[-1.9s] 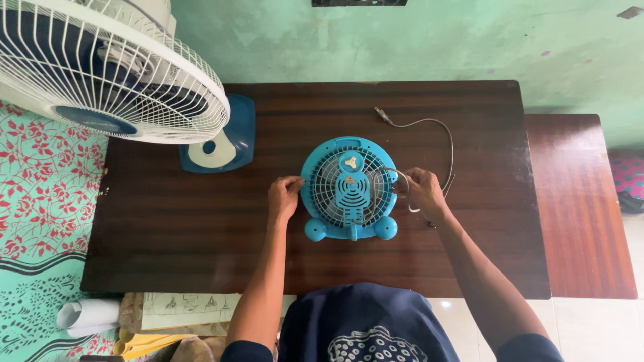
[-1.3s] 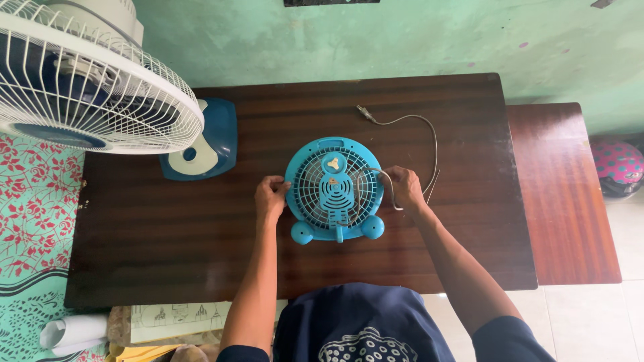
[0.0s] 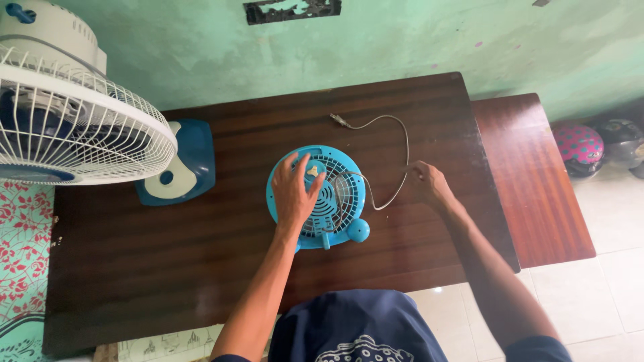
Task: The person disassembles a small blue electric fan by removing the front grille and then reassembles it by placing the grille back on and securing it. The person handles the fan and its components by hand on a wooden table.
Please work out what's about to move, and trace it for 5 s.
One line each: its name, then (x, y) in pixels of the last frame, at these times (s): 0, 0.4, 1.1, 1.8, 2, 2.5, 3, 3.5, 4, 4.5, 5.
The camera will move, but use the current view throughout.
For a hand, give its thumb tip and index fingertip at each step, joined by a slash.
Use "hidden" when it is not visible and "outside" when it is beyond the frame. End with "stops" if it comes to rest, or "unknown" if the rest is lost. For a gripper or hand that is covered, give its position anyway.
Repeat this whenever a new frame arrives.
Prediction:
small blue electric fan: (317, 198) (313, 199) (313, 197) (316, 198) (312, 199) (312, 203) (308, 196) (309, 200) (312, 208) stops
thin screwdriver: (419, 176) (389, 169) (363, 173) (367, 172) (363, 174) (353, 176) (342, 142) (337, 137) (349, 154) (341, 172) (339, 173)
left hand: (324, 173)/(306, 153) (349, 189)/(343, 188) (330, 178)/(339, 160) (343, 162)/(333, 144) (326, 153)/(315, 143) (288, 161)/(281, 165) (265, 176)/(270, 190) (279, 170)/(284, 176) (274, 177)/(274, 170) (287, 174)/(287, 163) (287, 172)/(287, 160)
right hand: (413, 174)/(406, 168) (386, 171)/(383, 165) (379, 178)/(361, 162) (373, 172)/(377, 164) (397, 171)/(393, 166) (359, 178)/(355, 168) (349, 156)/(344, 141) (348, 156)/(343, 141) (362, 159)/(352, 146) (342, 179)/(339, 165) (339, 180)/(336, 168)

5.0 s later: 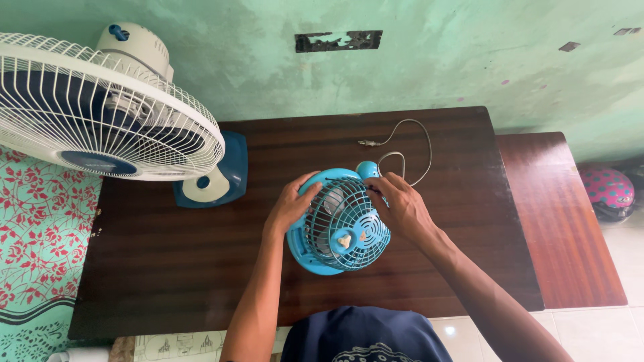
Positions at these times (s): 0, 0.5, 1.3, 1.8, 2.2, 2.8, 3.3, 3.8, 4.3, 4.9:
small blue electric fan: (338, 221) (339, 220) (342, 222) (344, 219) (344, 221) (344, 220) (344, 221) (344, 221) (338, 224) (322, 206)
thin screwdriver: (370, 187) (362, 189) (367, 189) (356, 186) (355, 189) (355, 187) (356, 186) (358, 188) (378, 191) (400, 194)
left hand: (320, 183)/(320, 173) (322, 181)/(321, 172) (326, 183)/(322, 169) (328, 185)/(324, 171) (331, 184)/(327, 171) (332, 184)/(328, 170) (332, 183)/(327, 169) (334, 184)/(328, 170) (324, 189)/(318, 177) (275, 191)/(280, 193)
right hand: (369, 194)/(368, 183) (363, 194)/(369, 188) (366, 191)/(361, 184) (363, 194)/(355, 192) (371, 202)/(360, 191) (367, 198)/(360, 189) (372, 197)/(360, 186) (370, 198)/(368, 194) (385, 182)/(379, 183) (402, 200)/(393, 184)

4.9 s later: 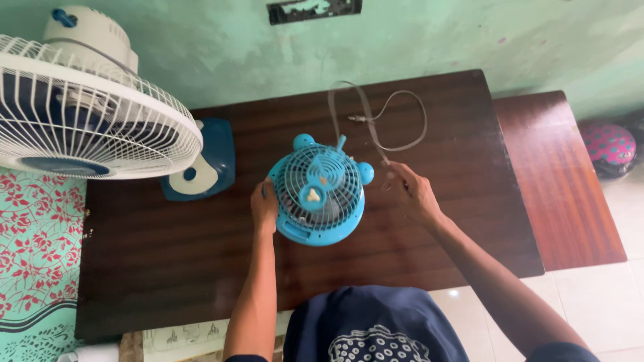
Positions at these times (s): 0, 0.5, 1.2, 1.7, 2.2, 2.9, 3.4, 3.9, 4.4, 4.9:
small blue electric fan: (317, 191) (315, 194) (316, 169) (312, 158) (322, 175) (320, 175) (321, 174) (324, 173) (329, 173) (332, 177)
thin screwdriver: (396, 174) (360, 179) (371, 181) (367, 184) (341, 182) (337, 175) stops
left hand: (268, 179)/(274, 181) (267, 184)/(272, 194) (311, 191)/(278, 167) (306, 198)/(300, 183) (294, 159)/(287, 142) (284, 151)/(290, 136) (283, 150)/(289, 136) (288, 146)/(293, 135) (292, 144)/(298, 134) (296, 143)/(304, 135)
right hand: (399, 180)/(389, 164) (360, 192)/(358, 173) (363, 184)/(356, 191) (369, 189)/(364, 192) (356, 198)/(343, 180) (351, 189)/(338, 173) (355, 207)/(340, 175) (361, 204)/(340, 173) stops

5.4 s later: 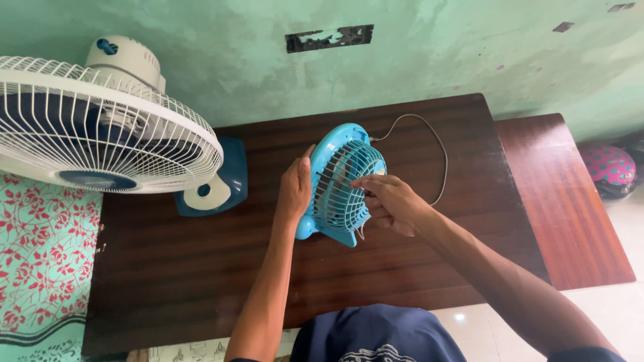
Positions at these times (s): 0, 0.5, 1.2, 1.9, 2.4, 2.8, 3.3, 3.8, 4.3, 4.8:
thin screwdriver: (352, 184) (347, 177) (355, 183) (361, 183) (352, 179) (354, 179) (366, 185) (368, 185) (358, 184) (354, 183)
left hand: (307, 159)/(315, 147) (311, 154)/(318, 141) (321, 160)/(327, 147) (320, 159)/(325, 145) (319, 158)/(324, 145) (318, 159)/(325, 146) (321, 160)/(327, 147) (320, 162)/(327, 148) (318, 162)/(325, 149) (312, 164)/(322, 151)
right hand: (362, 205)/(360, 187) (361, 194)/(354, 178) (367, 189)/(362, 186) (368, 193)/(363, 184) (364, 190)/(356, 184) (375, 196)/(360, 178) (373, 192)/(369, 182) (372, 187)/(368, 181) (363, 195)/(361, 187) (363, 187)/(356, 179)

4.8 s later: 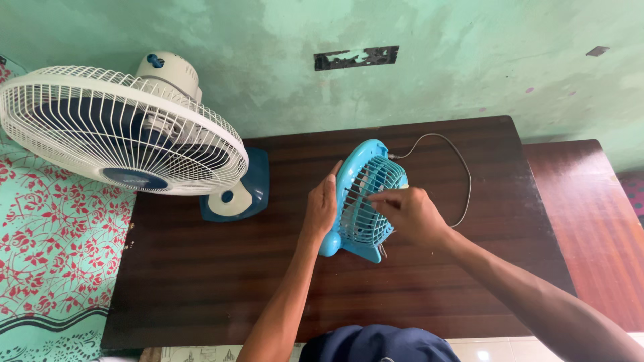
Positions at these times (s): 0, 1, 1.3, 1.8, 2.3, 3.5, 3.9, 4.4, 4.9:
left hand: (331, 176)/(341, 163) (349, 188)/(341, 163) (348, 185)/(342, 163) (337, 179)/(342, 161) (334, 178)/(342, 161) (329, 171)/(337, 160) (335, 172)/(341, 160) (343, 175)/(346, 162) (341, 175)/(346, 162)
right hand: (378, 202)/(372, 193) (385, 207)/(376, 195) (382, 210)/(373, 193) (386, 212)/(374, 195) (392, 209)/(378, 194) (374, 202)/(366, 190) (374, 196)/(366, 190) (381, 199)/(373, 190) (387, 207)/(374, 191)

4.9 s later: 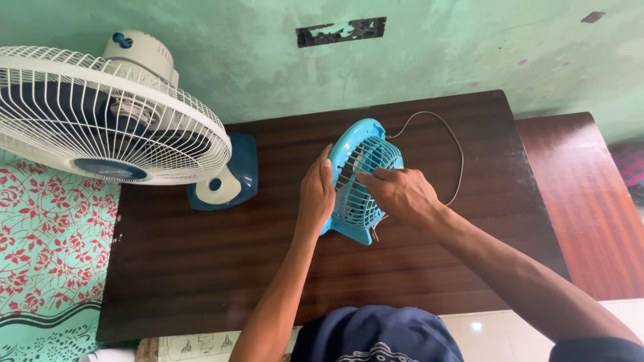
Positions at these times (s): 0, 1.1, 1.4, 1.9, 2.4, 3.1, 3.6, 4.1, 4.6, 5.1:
small blue electric fan: (362, 181) (334, 184) (338, 187) (352, 176) (352, 168) (354, 166) (349, 169) (346, 170) (341, 169) (342, 166)
thin screwdriver: (356, 176) (390, 165) (386, 165) (402, 152) (362, 208) (363, 202) (360, 198) (356, 198) (353, 203) (353, 197)
left hand: (326, 157)/(331, 144) (281, 171)/(289, 162) (280, 172)/(291, 163) (321, 170)/(317, 152) (336, 172)/(325, 147) (335, 179)/(320, 158) (328, 190)/(311, 166) (323, 191)/(308, 169) (317, 191)/(303, 167) (319, 188)/(302, 167)
right hand: (375, 188)/(361, 172) (396, 175)/(390, 174) (389, 178)/(382, 175) (405, 162)/(402, 155) (377, 219)/(365, 209) (377, 210)/(368, 200) (378, 211)/(364, 200) (369, 212)/(359, 199) (358, 210)/(355, 203) (357, 211)/(353, 204)

